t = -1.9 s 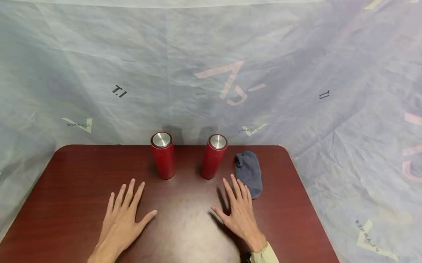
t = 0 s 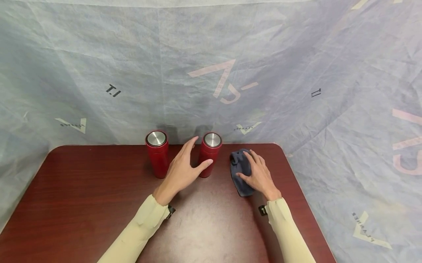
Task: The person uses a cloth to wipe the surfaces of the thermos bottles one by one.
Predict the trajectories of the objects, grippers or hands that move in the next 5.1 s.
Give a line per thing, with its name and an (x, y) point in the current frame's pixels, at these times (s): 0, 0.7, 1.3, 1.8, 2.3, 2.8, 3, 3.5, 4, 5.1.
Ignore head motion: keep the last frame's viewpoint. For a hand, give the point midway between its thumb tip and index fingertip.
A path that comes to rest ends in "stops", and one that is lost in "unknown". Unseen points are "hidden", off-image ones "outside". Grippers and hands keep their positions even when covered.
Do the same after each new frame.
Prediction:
blue-gray cloth: (241, 172) (241, 172) (240, 175) (238, 174) (234, 167) (223, 168) (223, 168) (225, 170) (226, 175) (228, 180)
left hand: (205, 148) (214, 141) (210, 144) (206, 146) stops
right hand: (242, 164) (236, 164) (239, 166) (237, 163) (233, 153) (219, 154) (219, 154) (221, 156) (223, 161) (224, 165)

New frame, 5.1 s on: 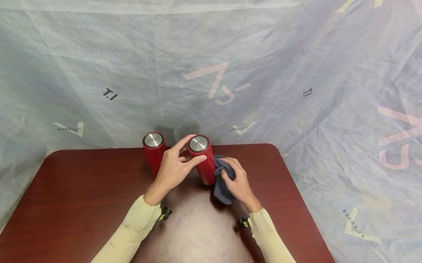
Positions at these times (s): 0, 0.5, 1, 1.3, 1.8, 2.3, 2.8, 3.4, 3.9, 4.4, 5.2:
red thermos bottle: (204, 160) (203, 161) (201, 163) (200, 164) (201, 167) (201, 167) (200, 168) (201, 168) (201, 167) stops
blue-gray cloth: (224, 178) (222, 172) (220, 167) (219, 165) (218, 163) (216, 161) (210, 164) (207, 172) (204, 182) (202, 190) (203, 188)
right hand: (221, 165) (218, 159) (217, 156) (215, 156) (211, 162) (206, 168) (198, 178) (195, 187) (195, 198) (196, 206) (196, 201)

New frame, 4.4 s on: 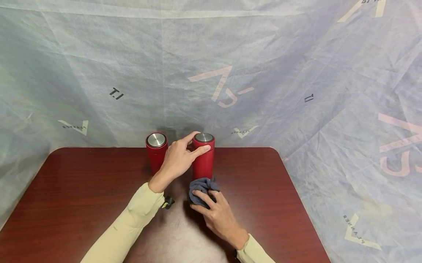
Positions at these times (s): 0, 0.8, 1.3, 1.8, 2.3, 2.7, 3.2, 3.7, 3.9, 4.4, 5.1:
red thermos bottle: (202, 165) (202, 165) (202, 167) (202, 169) (202, 168) (202, 167) (202, 168) (203, 169) (203, 170) (205, 173) (207, 176)
blue-gray cloth: (203, 191) (204, 188) (208, 179) (213, 173) (217, 173) (223, 172) (224, 172) (224, 170) (223, 170) (223, 172) (225, 178)
left hand: (206, 140) (206, 142) (205, 146) (206, 150) (205, 150) (203, 153) (204, 157) (205, 160) (206, 162) (209, 167) (214, 172)
right hand: (196, 207) (197, 202) (201, 193) (209, 186) (212, 181) (219, 170) (222, 161) (220, 152) (217, 149) (210, 151) (205, 159)

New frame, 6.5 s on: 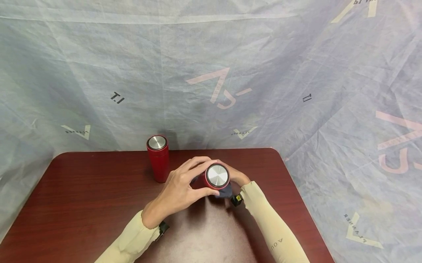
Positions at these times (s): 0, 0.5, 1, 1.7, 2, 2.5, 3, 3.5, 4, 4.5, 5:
red thermos bottle: (211, 178) (211, 179) (209, 179) (209, 180) (209, 181) (208, 181) (205, 179) (202, 175) stops
blue-gray cloth: (226, 190) (226, 188) (227, 185) (227, 180) (228, 181) (227, 180) (225, 176) (227, 176) (221, 174) (213, 172) (206, 174)
left hand: (218, 179) (217, 178) (215, 177) (214, 178) (215, 178) (214, 176) (210, 167) (207, 155) (205, 150) stops
right hand: (210, 172) (207, 172) (204, 166) (206, 161) (208, 160) (210, 158) (220, 156) (228, 163) (221, 179) (205, 185) (194, 189)

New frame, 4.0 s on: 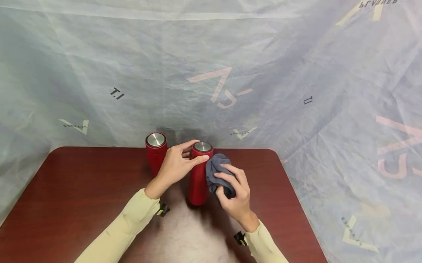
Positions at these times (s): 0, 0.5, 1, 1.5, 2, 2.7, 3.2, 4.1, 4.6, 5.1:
blue-gray cloth: (220, 174) (211, 171) (205, 173) (201, 170) (198, 170) (190, 183) (188, 191) (192, 178) stops
right hand: (219, 179) (204, 184) (192, 188) (185, 186) (183, 186) (182, 201) (184, 210) (183, 192) (184, 187) (185, 191)

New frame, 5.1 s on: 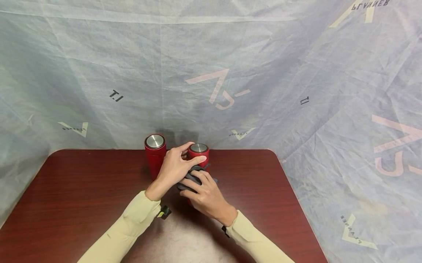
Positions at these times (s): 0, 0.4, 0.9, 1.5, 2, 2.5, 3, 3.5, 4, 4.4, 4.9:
red thermos bottle: (198, 172) (197, 174) (197, 172) (202, 165) (204, 162) (205, 162) (205, 163) (205, 163) (204, 164) (203, 164) (200, 164)
blue-gray cloth: (192, 178) (197, 179) (211, 181) (228, 176) (233, 172) (234, 172) (234, 172) (234, 172) (237, 172) (239, 171) (238, 166)
left hand: (201, 150) (200, 150) (201, 150) (207, 149) (209, 148) (205, 156) (205, 160) (208, 161) (206, 160) (205, 163) (206, 164)
right hand: (185, 192) (191, 192) (211, 189) (231, 170) (237, 161) (238, 162) (240, 160) (239, 161) (242, 161) (244, 159) (241, 156)

